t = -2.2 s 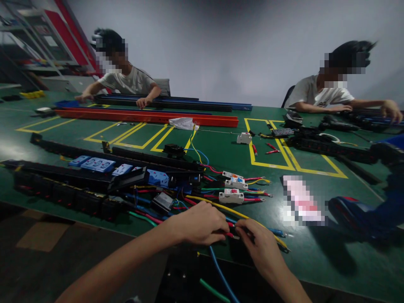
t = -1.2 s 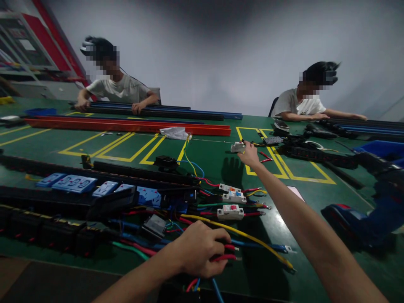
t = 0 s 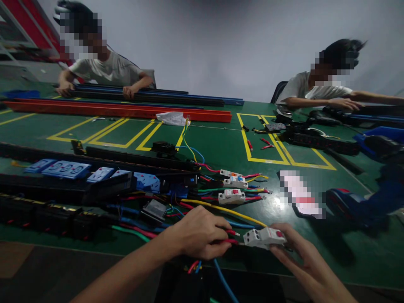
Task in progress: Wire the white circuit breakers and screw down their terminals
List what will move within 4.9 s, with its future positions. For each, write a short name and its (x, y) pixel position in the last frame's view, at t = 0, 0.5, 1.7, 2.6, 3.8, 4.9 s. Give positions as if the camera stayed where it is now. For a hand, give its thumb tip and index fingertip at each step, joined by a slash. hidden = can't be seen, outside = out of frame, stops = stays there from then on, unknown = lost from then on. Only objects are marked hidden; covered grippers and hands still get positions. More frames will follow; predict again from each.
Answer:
white circuit breaker: (264, 238) (261, 237) (252, 239) (252, 234) stops
pair of long red wires: (231, 237) (232, 238) (227, 238) (228, 232) stops
left hand: (227, 245)/(225, 241) (230, 239)/(230, 232) (228, 234)/(228, 232) (221, 241)/(224, 239) (223, 235)/(224, 235) (222, 236)/(216, 239)
right hand: (274, 245)/(268, 228) (268, 244)/(262, 233) (260, 246)/(254, 233) (258, 240)/(254, 228) (258, 234)/(251, 219) (259, 232)/(249, 216)

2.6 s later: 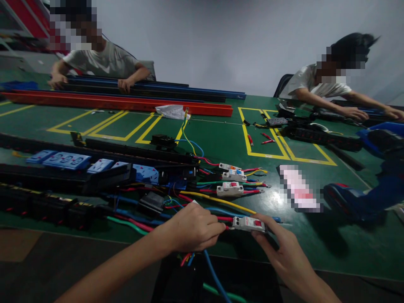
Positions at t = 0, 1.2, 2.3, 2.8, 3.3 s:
left hand: (218, 230)/(221, 229) (220, 225)/(221, 225) (219, 226)/(213, 229) (223, 223)/(217, 228) (225, 229)/(219, 225)
right hand: (255, 230)/(251, 219) (254, 225)/(248, 211) (256, 223)/(247, 208) (256, 222)/(249, 207) (255, 228)/(249, 218)

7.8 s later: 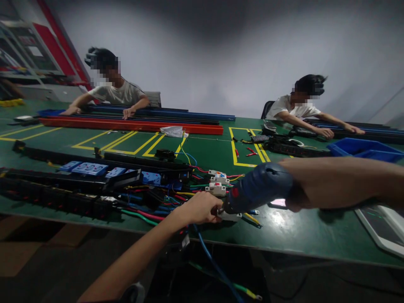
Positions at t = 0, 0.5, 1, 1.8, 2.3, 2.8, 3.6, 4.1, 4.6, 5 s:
blue cordless drill: hidden (245, 167) (247, 170) (249, 168) (251, 168) (252, 168) (254, 167) (253, 166) stops

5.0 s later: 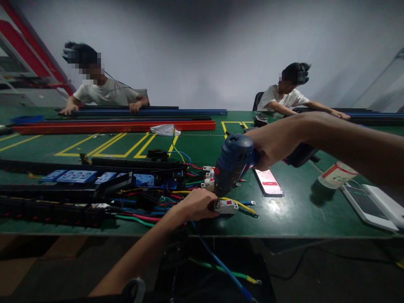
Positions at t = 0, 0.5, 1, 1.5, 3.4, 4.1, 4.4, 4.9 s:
white circuit breaker: (227, 207) (227, 207) (227, 207) (227, 208) (235, 207) stops
blue cordless drill: (243, 157) (244, 157) (245, 157) (248, 159) (327, 167) stops
short red wire with lug: hidden hidden hidden hidden (237, 142) (230, 147) (231, 145) (231, 151)
left hand: (217, 214)/(212, 209) (218, 213)/(213, 209) (217, 213)/(213, 208) (216, 214)/(212, 208) (238, 213)/(238, 206) stops
right hand: (263, 166)/(256, 165) (263, 165)/(255, 165) (264, 165)/(256, 165) (267, 169)/(259, 167) (311, 175)/(346, 171) (225, 154)/(228, 149) (229, 152)/(232, 148) (232, 153)/(235, 152)

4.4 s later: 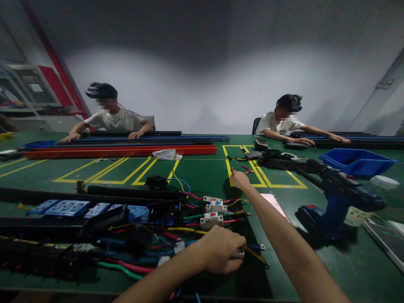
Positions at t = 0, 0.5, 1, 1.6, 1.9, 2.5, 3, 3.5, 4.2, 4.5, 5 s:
short red wire with lug: (232, 172) (232, 179) (261, 253) (261, 258) (259, 257) (254, 253) (259, 254) (256, 249) (256, 248) stops
short red wire with lug: (247, 173) (247, 173) (247, 173) (247, 173) (247, 173) (247, 173) (247, 173) (245, 167) (273, 259) (256, 264) (253, 258)
left hand: (241, 264)/(243, 251) (241, 264)/(243, 249) (240, 261)/(240, 247) (242, 267)/(242, 250) (241, 267)/(242, 252) (245, 265)/(248, 255) (244, 265)/(250, 263) (242, 263)/(247, 263) (244, 263)/(250, 257) (245, 261)/(255, 248) (247, 263)/(255, 246)
right hand: (230, 178)/(233, 174) (233, 181)/(236, 178) (274, 256)/(264, 251) (271, 262)/(260, 255) (268, 259)/(256, 253) (269, 261)/(255, 247) (249, 179)/(248, 173) (242, 177)/(245, 172) (280, 269)/(272, 253) (270, 277)/(261, 267) (268, 270)/(257, 257)

